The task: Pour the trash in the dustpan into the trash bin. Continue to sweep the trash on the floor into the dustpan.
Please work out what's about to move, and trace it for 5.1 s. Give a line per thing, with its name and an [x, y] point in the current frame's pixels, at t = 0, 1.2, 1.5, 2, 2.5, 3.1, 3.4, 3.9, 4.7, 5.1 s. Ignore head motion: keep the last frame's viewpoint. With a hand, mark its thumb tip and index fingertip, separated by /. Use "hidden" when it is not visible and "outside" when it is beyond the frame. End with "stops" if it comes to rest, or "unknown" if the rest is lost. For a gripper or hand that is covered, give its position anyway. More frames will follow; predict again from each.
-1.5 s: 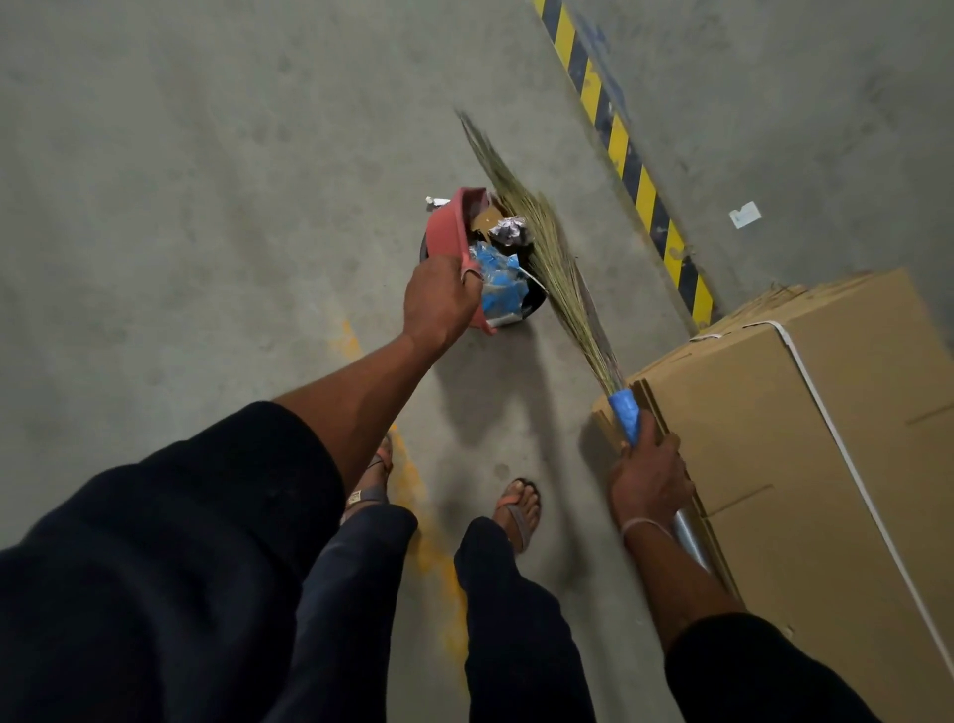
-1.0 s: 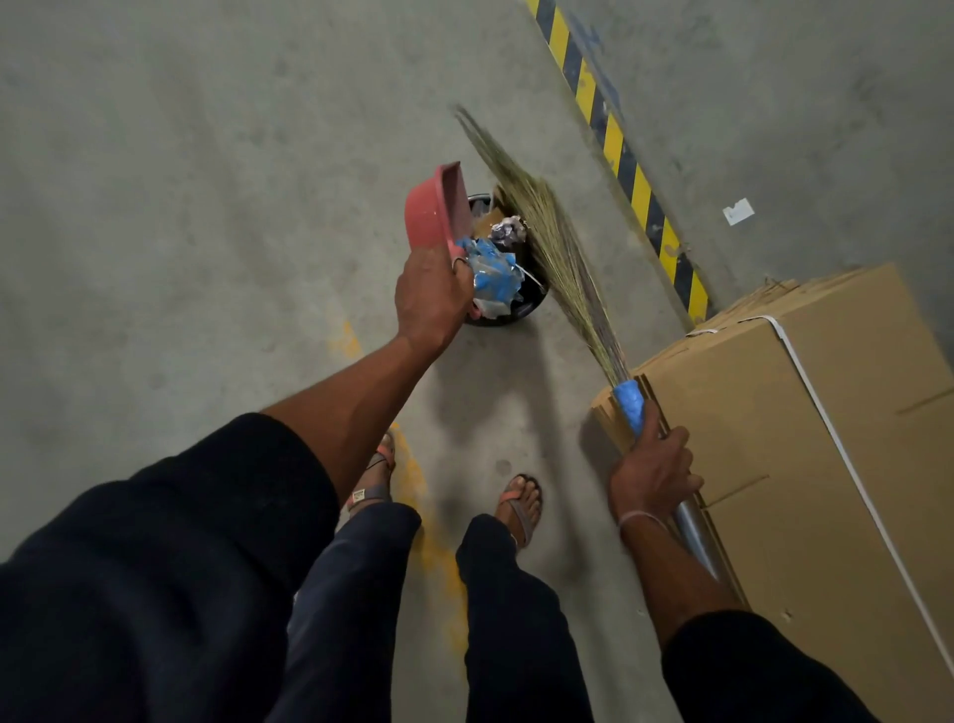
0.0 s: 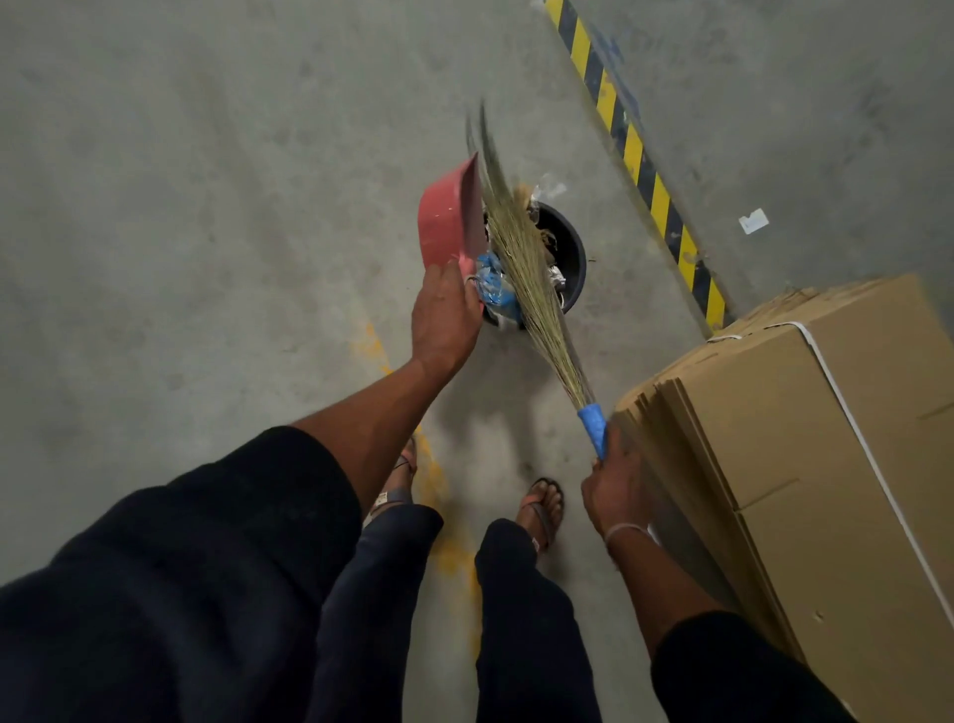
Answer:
red plastic dustpan: [452, 221] [401, 228] [402, 227] [363, 211] [347, 213] [302, 193] [312, 206] [321, 224] [357, 234] [339, 237]
grass broom with blue handle: [559, 346] [521, 343] [529, 332] [539, 315] [448, 257] [402, 269] [408, 279] [386, 307] [425, 336] [402, 332]
crumpled white paper: [461, 211] [461, 211] [461, 211] [461, 211] [461, 211] [461, 211] [461, 211] [461, 211] [401, 232] [355, 225]
left hand: [467, 277]/[462, 274] [406, 294]/[406, 282] [403, 290]/[403, 280] [350, 254]/[356, 258] [323, 230]/[323, 254] [285, 200]/[280, 224] [295, 213]/[288, 233] [299, 230]/[302, 243] [316, 230]/[320, 241] [287, 242]/[299, 244]
right hand: [596, 465]/[607, 428] [552, 469]/[572, 429] [559, 451]/[572, 427] [554, 432]/[559, 417] [465, 349]/[468, 350] [368, 341]/[410, 325] [374, 344]/[408, 338] [359, 391]/[383, 370] [419, 423]/[440, 396] [404, 436]/[416, 398]

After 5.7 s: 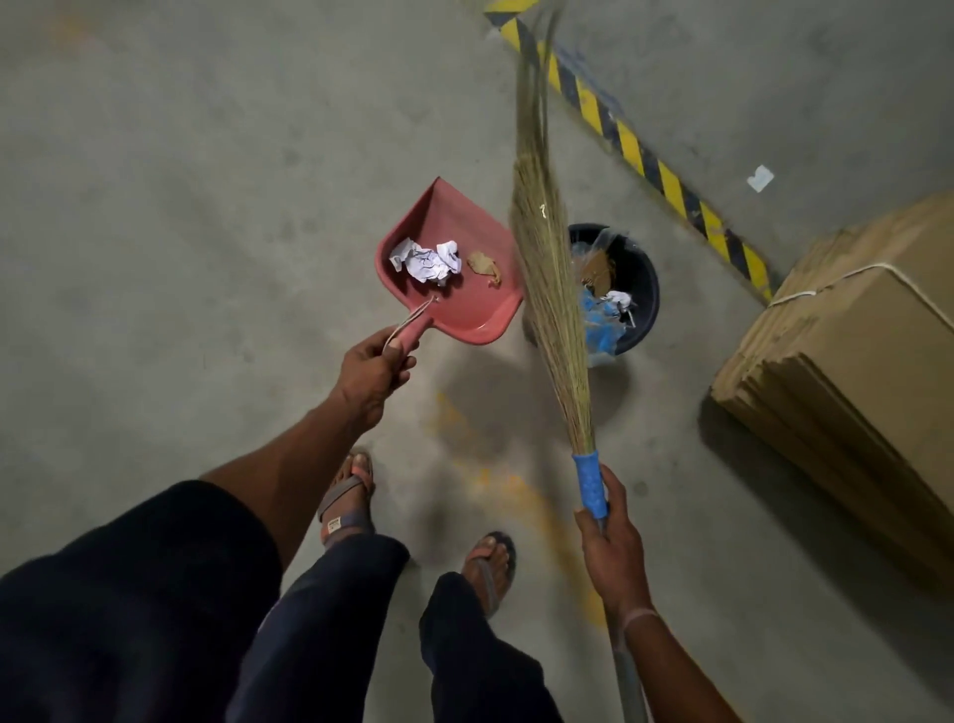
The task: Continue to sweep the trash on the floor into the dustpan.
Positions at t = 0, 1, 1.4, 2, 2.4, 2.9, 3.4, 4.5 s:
red plastic dustpan: [452, 268] [618, 236] [605, 235] [577, 380] [380, 629] outside hidden hidden
grass broom with blue handle: [571, 373] [688, 400] [694, 393] [737, 422] [640, 602] outside hidden hidden
crumpled white paper: [426, 261] [680, 284] [680, 284] hidden hidden hidden hidden hidden
left hand: [401, 345]/[408, 331] [625, 250]/[606, 284] [602, 254]/[583, 283] [494, 438]/[524, 447] outside/[351, 707] outside outside unknown
right hand: [580, 506]/[596, 466] [706, 525]/[734, 493] [716, 524]/[745, 490] [838, 620]/[839, 543] outside outside outside unknown

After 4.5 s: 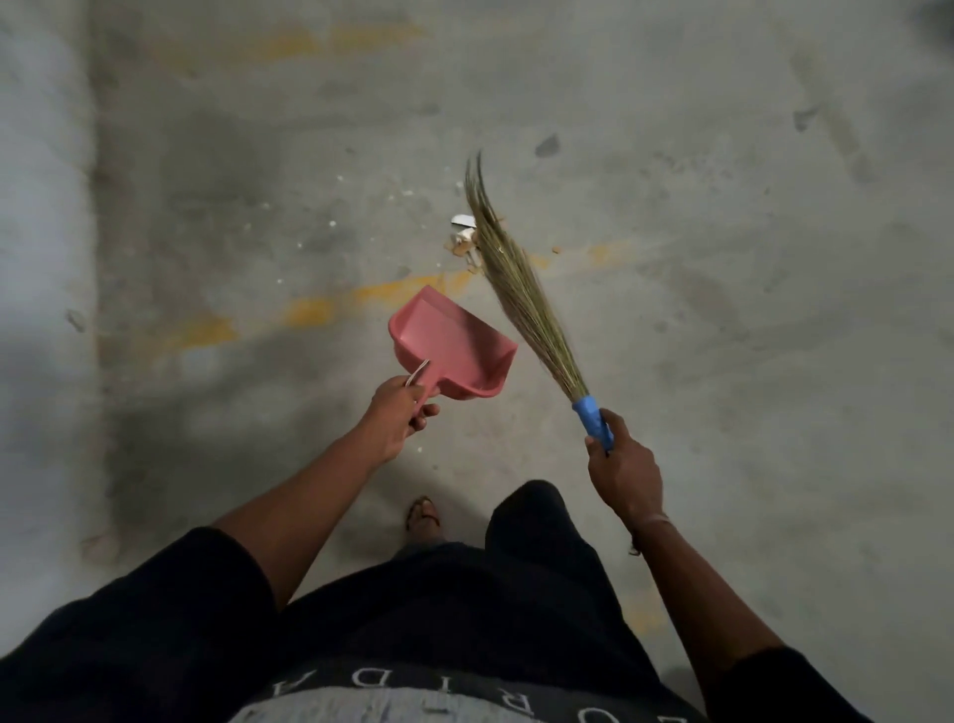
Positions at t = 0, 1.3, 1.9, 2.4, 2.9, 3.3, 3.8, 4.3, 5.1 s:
red plastic dustpan: [452, 344] [438, 208] [433, 224] [444, 222] [439, 225] [435, 240] [432, 252] [427, 251] [387, 219]
grass broom with blue handle: [550, 347] [535, 245] [536, 279] [506, 278] [486, 284] [498, 294] [495, 319] [462, 297] [473, 267]
pile of cardboard and paper scraps: [467, 241] [467, 241] [467, 241] [482, 239] [448, 240] [446, 269] [441, 279] [437, 277] [397, 249]
left hand: [420, 394]/[428, 385] [415, 217]/[419, 221] [407, 223]/[411, 230] [416, 219]/[419, 226] [409, 227]/[416, 229] [398, 239]/[404, 243] [395, 244]/[401, 249] [392, 252]/[399, 254] [347, 220]/[353, 224]
right hand: [593, 439]/[604, 412] [527, 291]/[543, 285] [519, 322]/[534, 315] [505, 328]/[517, 311] [496, 340]/[504, 319] [492, 345]/[504, 328] [471, 366]/[489, 356] [454, 356]/[466, 340] [460, 316]/[475, 303]

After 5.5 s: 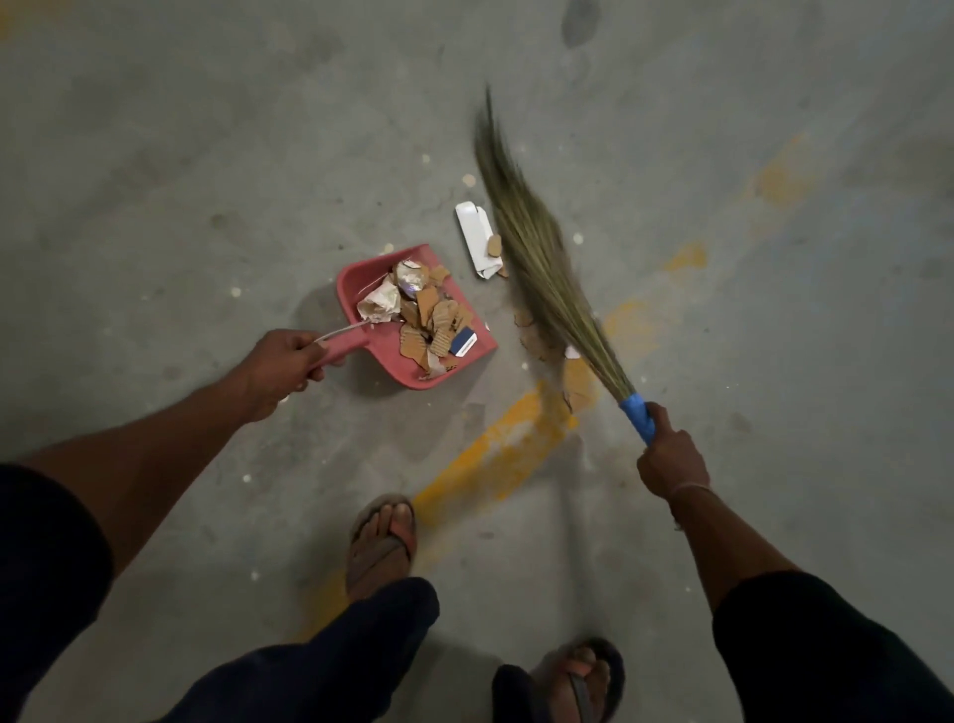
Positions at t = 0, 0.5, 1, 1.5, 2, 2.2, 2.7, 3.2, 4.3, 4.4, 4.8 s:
red plastic dustpan: [411, 318] [431, 330] [450, 412] [447, 390] [448, 369] [439, 366] [411, 358] [415, 362] [411, 366] [422, 355] [491, 349]
grass broom with blue handle: [584, 332] [579, 399] [667, 493] [581, 473] [570, 450] [606, 432] [546, 422] [566, 421] [547, 441] [558, 437] [670, 480]
pile of cardboard and paper scraps: [420, 315] [438, 327] [455, 400] [454, 380] [454, 366] [444, 358] [421, 349] [416, 357] [419, 359] [429, 352] [497, 346]
left hand: [318, 351]/[336, 350] [349, 376]/[364, 365] [358, 460]/[370, 448] [355, 426]/[367, 427] [379, 410]/[387, 406] [355, 416]/[367, 409] [325, 397]/[341, 395] [327, 419]/[342, 410] [332, 428]/[346, 419] [343, 427]/[358, 419] [380, 462]/[401, 446]
right hand: [650, 455]/[647, 405] [673, 561]/[670, 508] [693, 659]/[705, 603] [613, 623]/[628, 569] [646, 609]/[645, 553] [665, 598]/[669, 544] [626, 543]/[622, 491] [642, 580]/[641, 527] [620, 592]/[620, 535] [623, 594]/[625, 537] outside/[742, 643]

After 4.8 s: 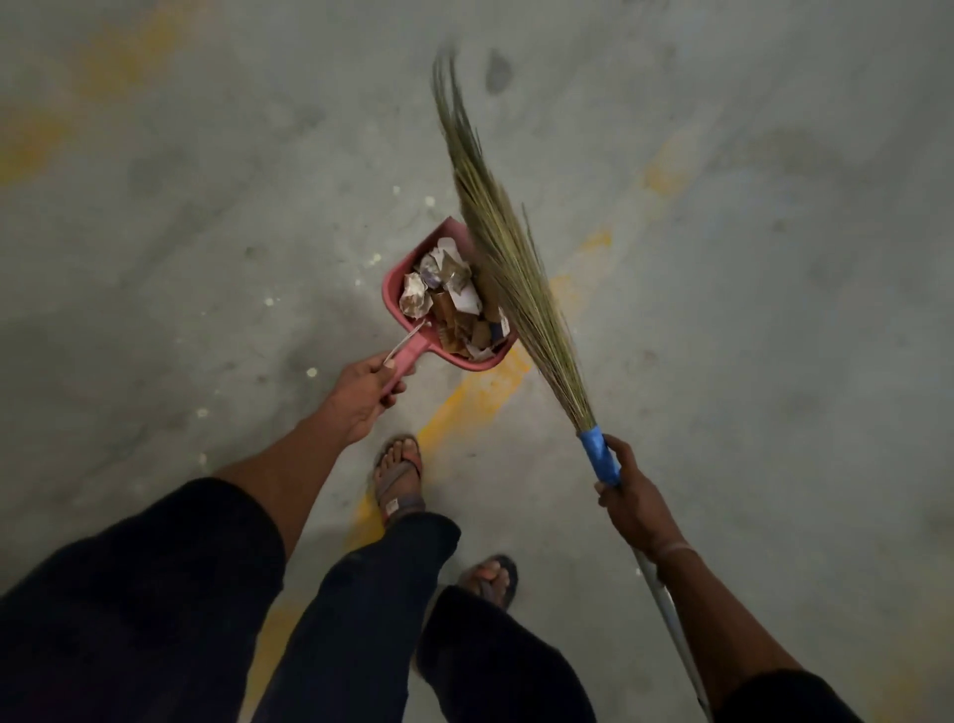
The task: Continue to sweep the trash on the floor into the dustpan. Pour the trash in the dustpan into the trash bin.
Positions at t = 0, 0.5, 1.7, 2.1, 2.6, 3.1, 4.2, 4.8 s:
red plastic dustpan: [447, 298] [567, 280] outside outside outside outside outside outside
grass broom with blue handle: [558, 361] [755, 406] outside outside outside outside outside outside
pile of cardboard and paper scraps: [452, 298] [543, 281] outside outside outside outside outside outside
left hand: [392, 366]/[403, 361] [464, 386]/[480, 372] outside outside outside outside outside outside
right hand: [602, 484]/[603, 441] [828, 636]/[832, 566] outside outside outside outside outside outside

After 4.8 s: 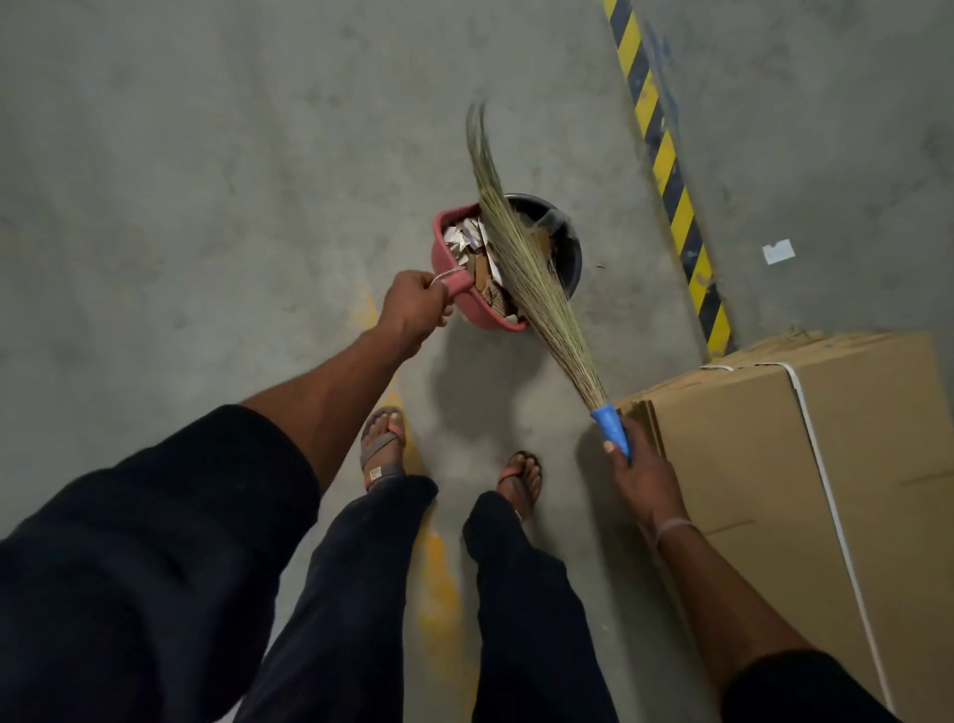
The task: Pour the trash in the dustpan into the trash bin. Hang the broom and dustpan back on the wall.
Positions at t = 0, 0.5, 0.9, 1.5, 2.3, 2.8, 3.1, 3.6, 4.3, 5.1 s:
red plastic dustpan: [473, 270] [483, 264] [485, 260] [475, 254] [436, 221] [408, 205] [383, 193] [354, 197] [280, 248] [37, 584]
grass broom with blue handle: [566, 343] [563, 339] [580, 338] [575, 337] [569, 328] [562, 327] [555, 329] [540, 333] [509, 310] [212, 308]
pile of cardboard and paper scraps: [480, 264] [492, 252] [503, 254] [506, 262] [478, 259] stops
left hand: [445, 285]/[452, 300] [490, 256]/[485, 260] [496, 250]/[480, 257] [480, 244]/[464, 265] [442, 222]/[430, 246] [415, 217]/[403, 236] [393, 213]/[378, 228] [356, 224]/[345, 238] [268, 253]/[266, 276] outside
right hand: [609, 442]/[617, 424] [602, 438]/[607, 420] [610, 440]/[624, 418] [605, 436]/[617, 416] [592, 433]/[608, 411] [578, 439]/[596, 416] [570, 444]/[594, 420] [555, 452]/[578, 426] [532, 462]/[558, 417] [326, 406]/[325, 354]

